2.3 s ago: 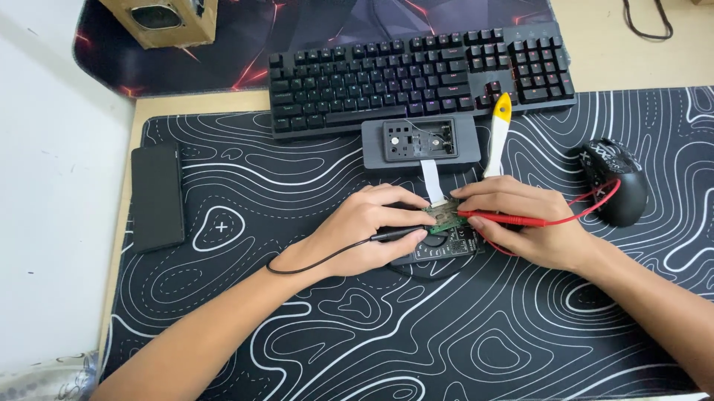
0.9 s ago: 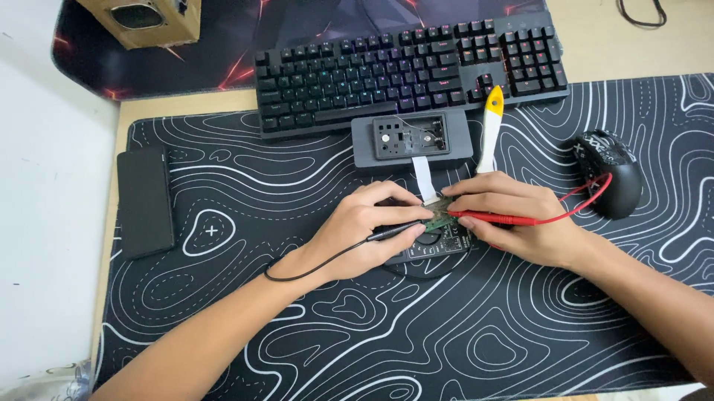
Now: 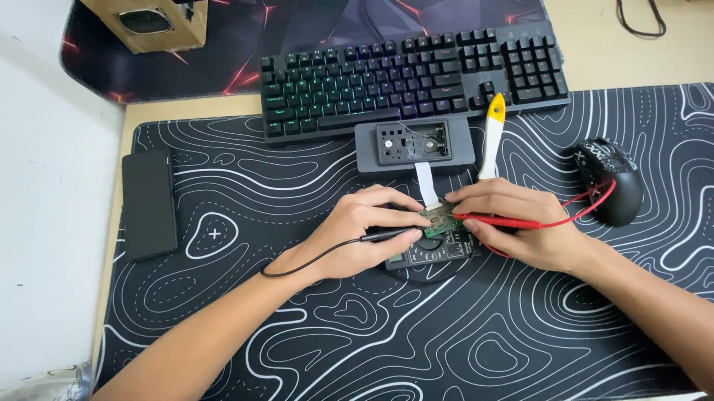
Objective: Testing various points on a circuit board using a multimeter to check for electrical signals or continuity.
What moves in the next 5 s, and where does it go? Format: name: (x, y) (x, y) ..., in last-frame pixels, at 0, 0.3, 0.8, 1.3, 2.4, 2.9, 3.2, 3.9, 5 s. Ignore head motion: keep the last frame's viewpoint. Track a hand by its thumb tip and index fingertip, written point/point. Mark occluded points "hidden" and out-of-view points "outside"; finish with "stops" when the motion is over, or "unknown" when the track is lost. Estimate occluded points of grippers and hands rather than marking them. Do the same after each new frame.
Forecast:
red multimeter probe: (499, 222) (498, 220) (498, 222) (495, 224) (497, 227) (499, 227) (496, 225) (484, 216) (499, 214)

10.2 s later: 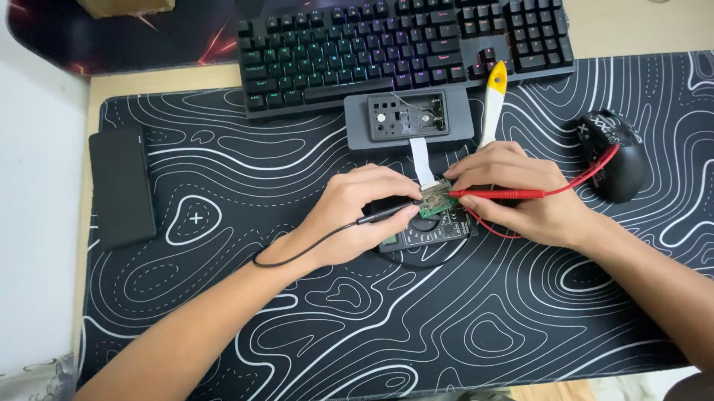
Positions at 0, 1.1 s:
red multimeter probe: (499, 194) (580, 127)
right hand: (463, 205)/(453, 192) (526, 123)/(528, 119)

